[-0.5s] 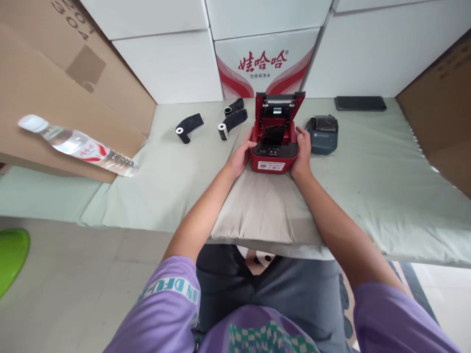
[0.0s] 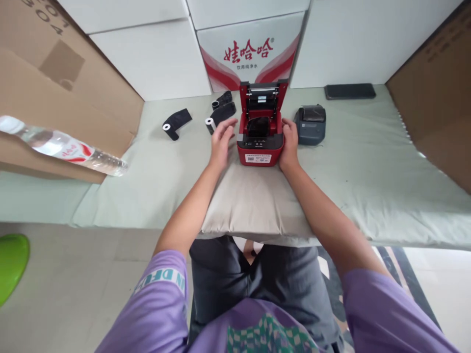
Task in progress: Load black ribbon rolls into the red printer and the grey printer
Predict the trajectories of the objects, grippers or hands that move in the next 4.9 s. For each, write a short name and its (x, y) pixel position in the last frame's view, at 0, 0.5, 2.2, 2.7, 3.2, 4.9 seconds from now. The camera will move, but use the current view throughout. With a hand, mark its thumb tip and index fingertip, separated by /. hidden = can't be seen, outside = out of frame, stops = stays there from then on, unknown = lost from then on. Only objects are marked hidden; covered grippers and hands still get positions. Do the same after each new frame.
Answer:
black ribbon roll with white core: (216, 121) (216, 121) (216, 121) (216, 121) hidden (256, 140)
black ribbon roll with long tail: (258, 128) (261, 131) (194, 116) (193, 125) stops
left hand: (235, 123)/(239, 118) (259, 130)/(265, 124) (197, 123)/(194, 121) (211, 112)/(200, 112) unknown

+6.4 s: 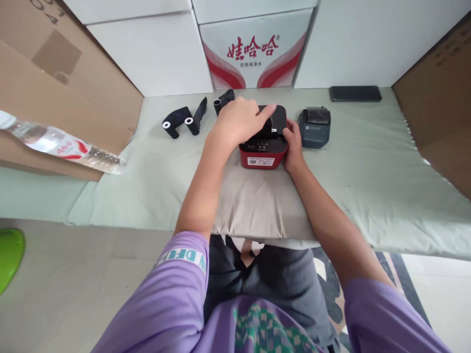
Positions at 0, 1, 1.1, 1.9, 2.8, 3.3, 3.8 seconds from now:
red printer with black lid: (263, 143) (265, 136) (264, 135) (260, 106) stops
left hand: (275, 105)/(258, 128) (240, 157)/(252, 134) (243, 162)/(257, 137) (244, 128)/(242, 101) (238, 152)/(237, 139) stops
right hand: (285, 128)/(280, 120) (266, 170)/(272, 114) (263, 168)/(272, 113) unknown

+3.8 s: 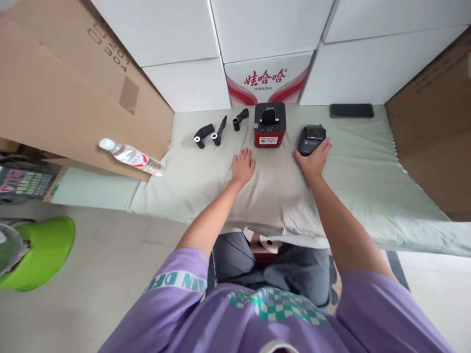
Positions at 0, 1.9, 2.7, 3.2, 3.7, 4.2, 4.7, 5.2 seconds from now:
small grey printer: (311, 140) (311, 142) (292, 154) (287, 168) (285, 174) (283, 179) stops
left hand: (252, 161)/(250, 151) (268, 239)/(271, 232) (279, 152)/(282, 143) (275, 157)/(280, 147) (272, 159)/(273, 150) (269, 158)/(273, 152) (268, 166)/(267, 159) (266, 160)/(265, 159)
right hand: (297, 154)/(325, 136) (297, 152)/(324, 135) (282, 169)/(308, 145) (279, 182)/(298, 159) (275, 183)/(297, 158) (276, 185)/(295, 160) stops

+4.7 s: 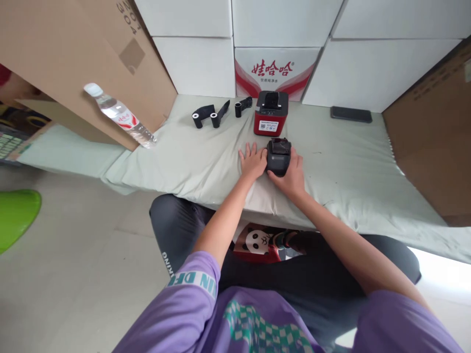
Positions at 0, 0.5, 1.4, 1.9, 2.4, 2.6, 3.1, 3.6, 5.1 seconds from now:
black ribbon roll with printed tail: hidden hidden hidden (279, 154) (279, 154) (280, 152) (280, 155) (279, 154) (222, 125)
left hand: (264, 151)/(264, 148) (263, 147)/(262, 148) (263, 140)/(270, 140) (259, 139)/(270, 136) (271, 135)/(274, 126) (275, 140)/(281, 139) (276, 149)/(284, 146) (281, 145)/(285, 139) (214, 113)/(214, 121)
right hand: (269, 173)/(290, 147) (268, 170)/(290, 146) (282, 158)/(289, 145) (294, 156)/(283, 156) (296, 153)/(285, 158) (303, 151)/(290, 155) (302, 151)/(292, 154) (291, 156)/(296, 146) (292, 157)/(292, 151)

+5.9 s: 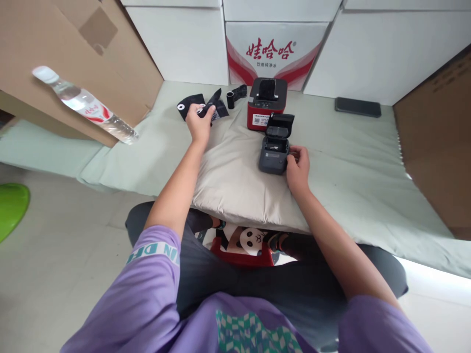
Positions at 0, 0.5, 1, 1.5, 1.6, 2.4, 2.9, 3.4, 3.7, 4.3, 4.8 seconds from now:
black ribbon roll with long tail: (208, 105) (205, 107) (205, 107) (205, 107) (205, 107) (254, 93) (264, 117) (269, 134) (266, 134) (266, 130) (272, 132)
black ribbon roll with printed tail: (216, 112) (209, 119) stops
left hand: (215, 105)/(202, 112) (215, 119)/(203, 118) (213, 122)/(209, 117) (189, 105)/(193, 107) (197, 101)/(198, 101) (252, 100)/(254, 95) (268, 124)/(263, 121) (265, 122)/(261, 129) (260, 117)/(260, 127) (262, 124)/(261, 126) (275, 139)/(278, 125)

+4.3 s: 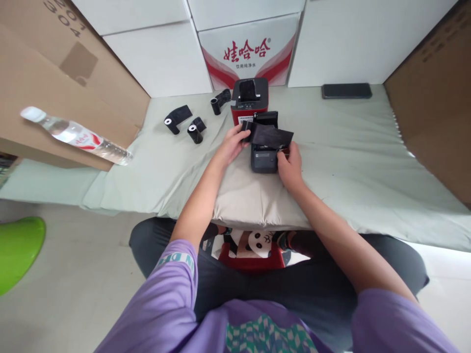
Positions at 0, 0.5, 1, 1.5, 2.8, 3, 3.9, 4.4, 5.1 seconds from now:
small grey printer: (265, 156) (265, 156) (265, 155) (265, 155) (266, 154) (267, 155) (292, 119) stops
black ribbon roll with long tail: (252, 131) (258, 132) (262, 140) (266, 145) hidden hidden hidden hidden hidden
left hand: (248, 125)/(247, 128) (263, 139)/(264, 123) (264, 143)/(265, 135) (258, 139)/(266, 142) (260, 142)/(263, 135) (260, 140)/(263, 134) (242, 121)/(252, 130) (240, 123)/(242, 126) (175, 135)/(161, 128)
right hand: (278, 153)/(279, 149) (279, 153)/(278, 147) (280, 153)/(278, 147) (278, 148)/(281, 139) (270, 142)/(267, 127) (271, 142)/(272, 123) (275, 132)/(314, 112) (279, 125)/(313, 106) (293, 126)/(306, 111)

